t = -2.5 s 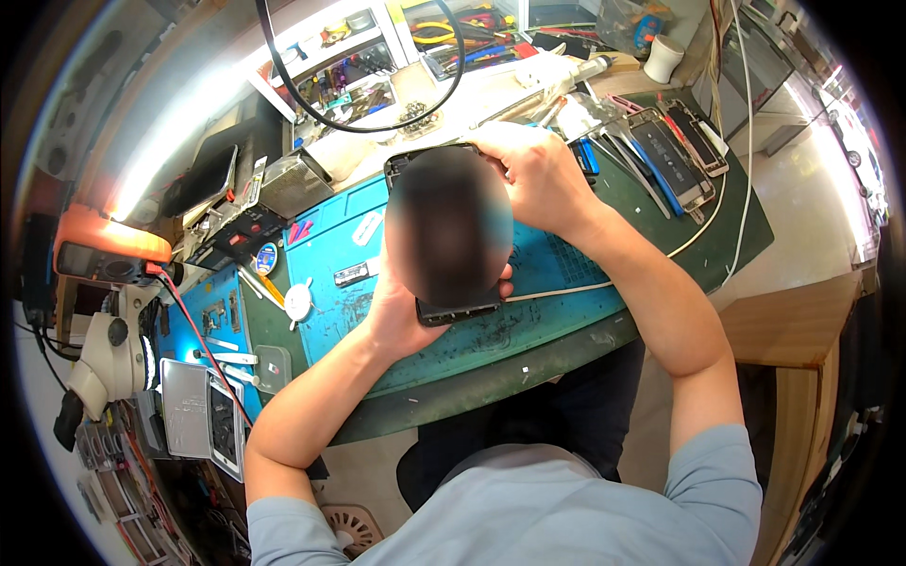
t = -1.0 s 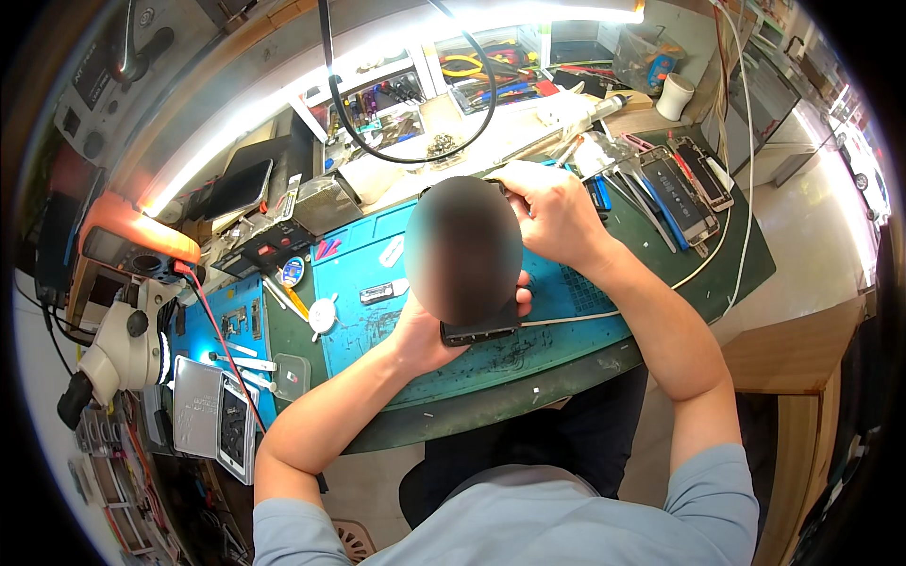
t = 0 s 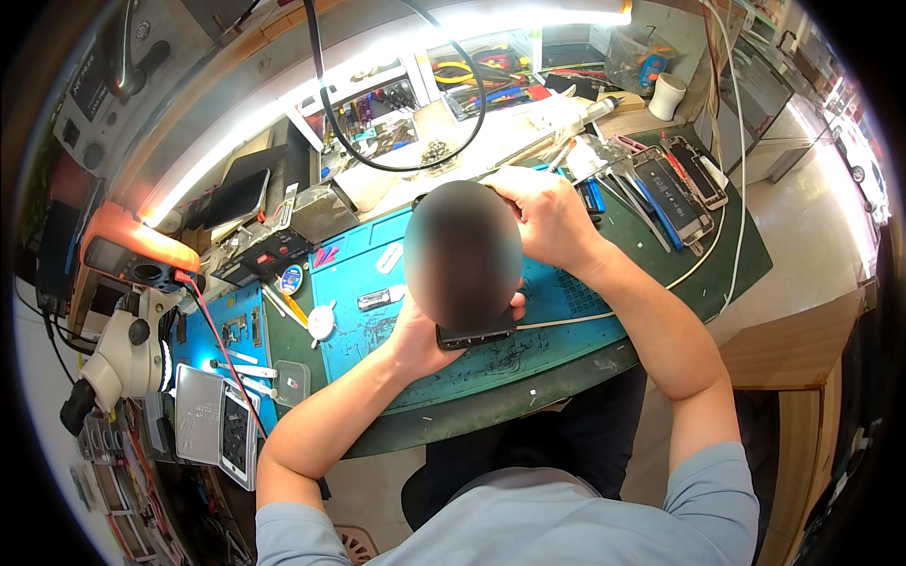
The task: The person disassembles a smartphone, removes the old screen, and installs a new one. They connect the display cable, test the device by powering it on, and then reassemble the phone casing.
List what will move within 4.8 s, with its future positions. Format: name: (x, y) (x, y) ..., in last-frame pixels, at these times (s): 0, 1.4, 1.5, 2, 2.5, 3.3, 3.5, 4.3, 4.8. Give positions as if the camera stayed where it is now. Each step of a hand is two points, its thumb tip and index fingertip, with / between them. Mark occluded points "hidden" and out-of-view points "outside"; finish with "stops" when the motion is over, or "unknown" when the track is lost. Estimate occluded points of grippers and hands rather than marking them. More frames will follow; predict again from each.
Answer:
right hand: (496, 207)/(491, 196) (502, 205)/(494, 197) (503, 204)/(494, 197) (506, 174)/(502, 176) (499, 196)/(491, 189) (525, 187)/(531, 175) (541, 256)/(546, 212) (525, 167)/(542, 161) (476, 229)/(476, 213)

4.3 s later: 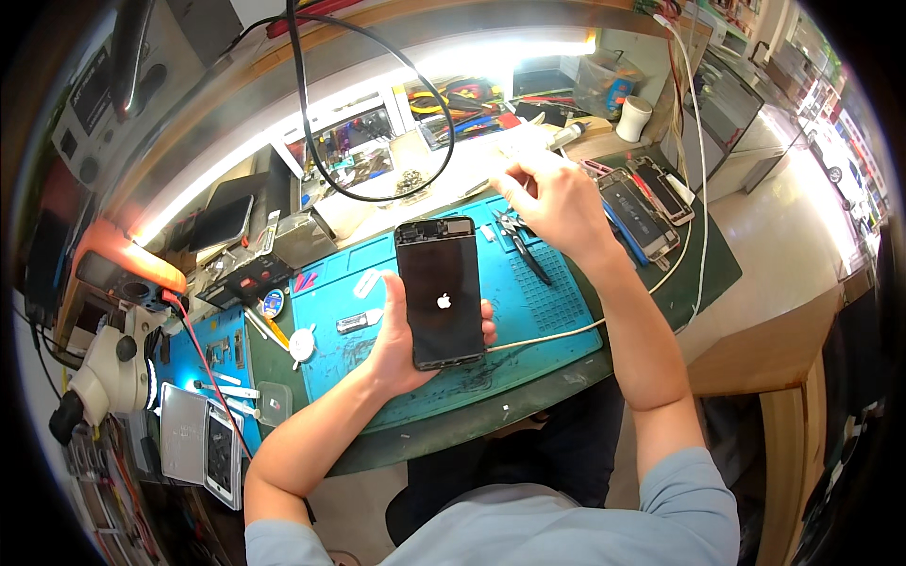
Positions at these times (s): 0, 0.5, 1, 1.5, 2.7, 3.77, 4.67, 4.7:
left hand: (374, 271)/(475, 285) (382, 272)/(482, 288) (386, 271)/(484, 287) (375, 264)/(475, 275) (391, 256)/(481, 271) (371, 267)/(461, 281) stops
right hand: (492, 195)/(509, 189) (446, 255)/(446, 241) (446, 248)/(446, 237) (476, 193)/(470, 182) (490, 214)/(475, 197) (461, 229)/(449, 214) (453, 229)/(443, 215) (453, 229)/(443, 215)

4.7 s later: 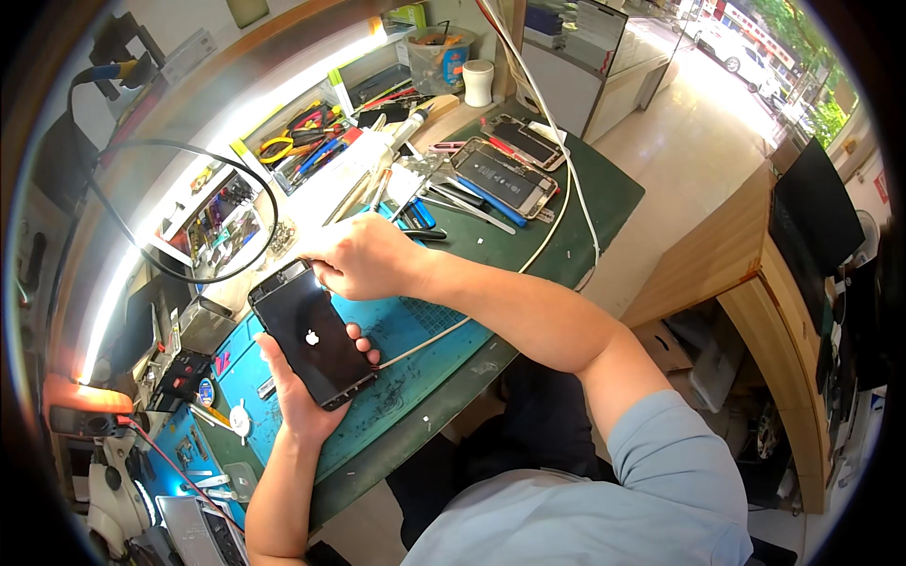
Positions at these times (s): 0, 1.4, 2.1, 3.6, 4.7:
left hand: (252, 334)/(335, 313) (256, 331)/(334, 315) (256, 331)/(334, 313) (265, 325)/(348, 303) (265, 325)/(354, 304)

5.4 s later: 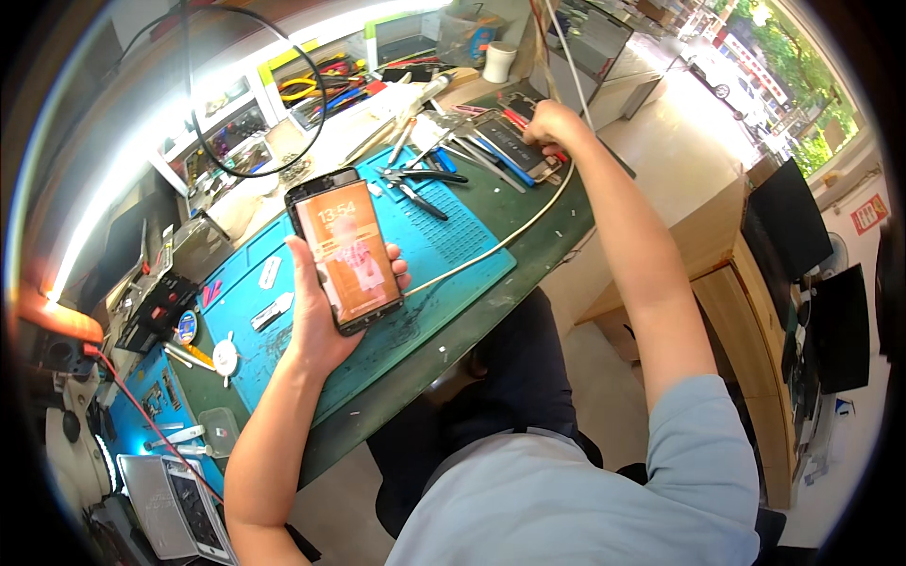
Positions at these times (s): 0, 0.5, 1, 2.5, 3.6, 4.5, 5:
left hand: (279, 240)/(375, 233) (279, 239)/(380, 231) (273, 243)/(371, 227) (261, 249)/(365, 222) (273, 241)/(367, 219) (268, 247)/(362, 223) (264, 246)/(372, 229)
right hand: (525, 141)/(534, 140) (522, 122)/(531, 122) (360, 197)/(355, 153) (373, 227)/(366, 154) (366, 210)/(385, 130) (345, 238)/(369, 142) (402, 212)/(388, 142)

